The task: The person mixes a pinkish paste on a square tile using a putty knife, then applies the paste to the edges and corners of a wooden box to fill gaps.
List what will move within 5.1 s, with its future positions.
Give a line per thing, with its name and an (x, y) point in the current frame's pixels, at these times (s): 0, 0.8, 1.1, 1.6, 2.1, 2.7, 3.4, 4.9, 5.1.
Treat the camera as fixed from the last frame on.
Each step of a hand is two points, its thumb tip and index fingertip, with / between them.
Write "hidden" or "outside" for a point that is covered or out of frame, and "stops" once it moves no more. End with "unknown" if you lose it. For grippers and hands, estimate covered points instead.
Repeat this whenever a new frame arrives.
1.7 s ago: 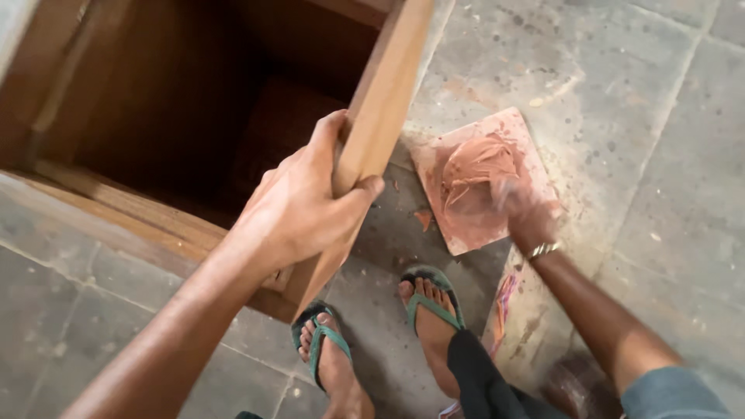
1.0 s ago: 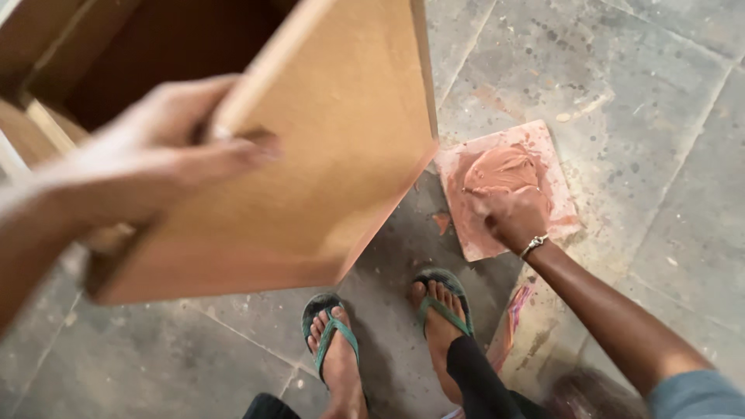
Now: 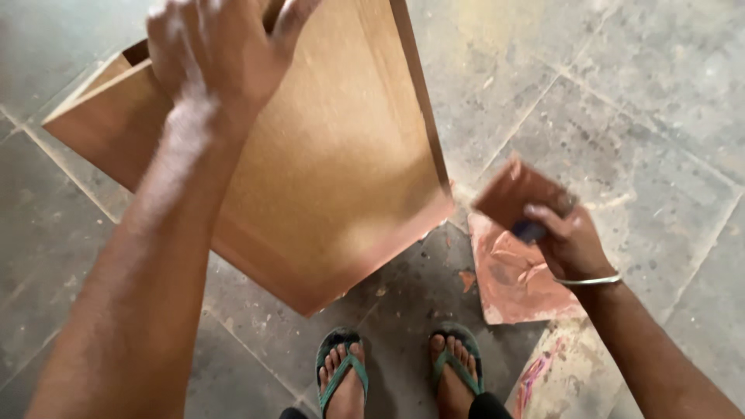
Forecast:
flat putty knife: (520, 200) (435, 69) outside outside outside outside outside outside (390, 20)
left hand: (306, 1)/(251, 9) outside/(254, 37) outside/(253, 37) outside/(254, 31) outside/(260, 35) outside/(262, 36) outside/(266, 43) outside/(264, 33) outside/(265, 37)
right hand: (532, 210)/(524, 191) (452, 85)/(432, 37) (381, 28)/outside (395, 20)/outside (407, 33)/outside (409, 30)/outside outside (412, 27)/outside (399, 43)/(389, 14)

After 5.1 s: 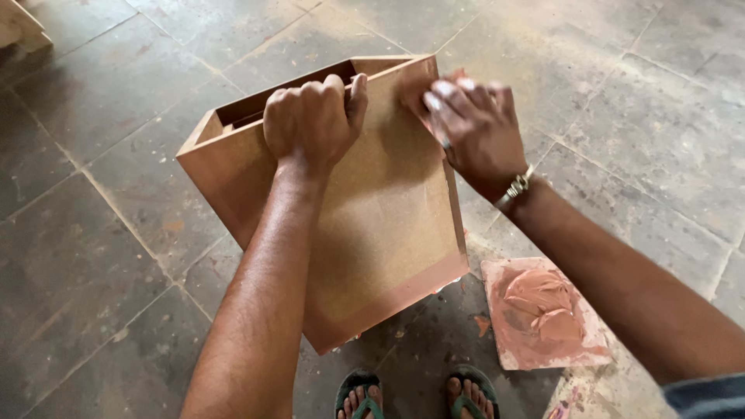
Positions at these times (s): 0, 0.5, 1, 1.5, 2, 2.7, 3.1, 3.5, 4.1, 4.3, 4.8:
open wooden box: (338, 192) (336, 192) (336, 192) (331, 185) (332, 185) (327, 179) stops
flat putty knife: (431, 102) (436, 138) (448, 140) (425, 134) (428, 147) (440, 163) (450, 215) (471, 224) (453, 262) (455, 233) (445, 163)
left hand: (360, 75)/(334, 110) (359, 74)/(333, 105) (358, 75)/(332, 109) (354, 69)/(328, 101) (357, 71)/(326, 106) (353, 67)/(319, 102) (354, 68)/(320, 101) (355, 70)/(321, 99) (353, 80)/(324, 89) (355, 76)/(324, 96) (357, 73)/(323, 90)
right hand: (437, 119)/(430, 98) (452, 152)/(428, 135) (461, 152)/(455, 111) (434, 148)/(432, 134) (447, 173)/(431, 152) (443, 186)/(436, 177) (466, 235)/(445, 218) (486, 233)/(483, 197) (468, 277)/(452, 258) (474, 258)/(456, 235) (450, 189)/(446, 168)

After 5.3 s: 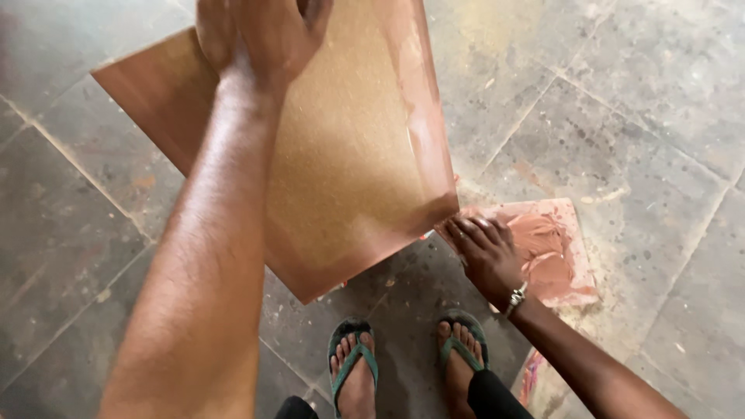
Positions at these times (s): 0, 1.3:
flat putty knife: (454, 229) (444, 207)
right hand: (459, 246)/(448, 220) (451, 228)/(438, 212)

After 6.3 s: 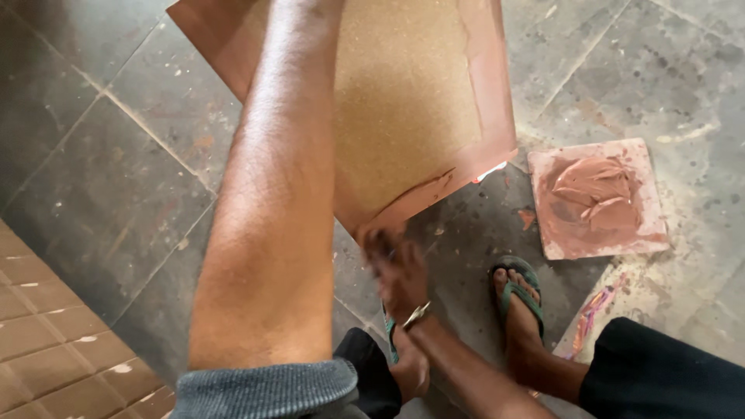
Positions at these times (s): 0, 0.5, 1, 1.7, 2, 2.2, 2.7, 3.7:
open wooden box: hidden hidden (363, 78) (352, 87) (323, 101) (330, 92) (329, 95) (344, 123)
flat putty knife: (380, 236) (449, 189) (472, 188) (604, 229) (589, 217) (557, 204) (556, 234) (561, 221)
right hand: (383, 263)/(372, 229) (440, 202)/(438, 185) (479, 204)/(460, 184) (605, 248)/(606, 230) (577, 228)/(579, 215) (548, 210)/(545, 199) (549, 229)/(551, 221) (553, 232)/(552, 220)

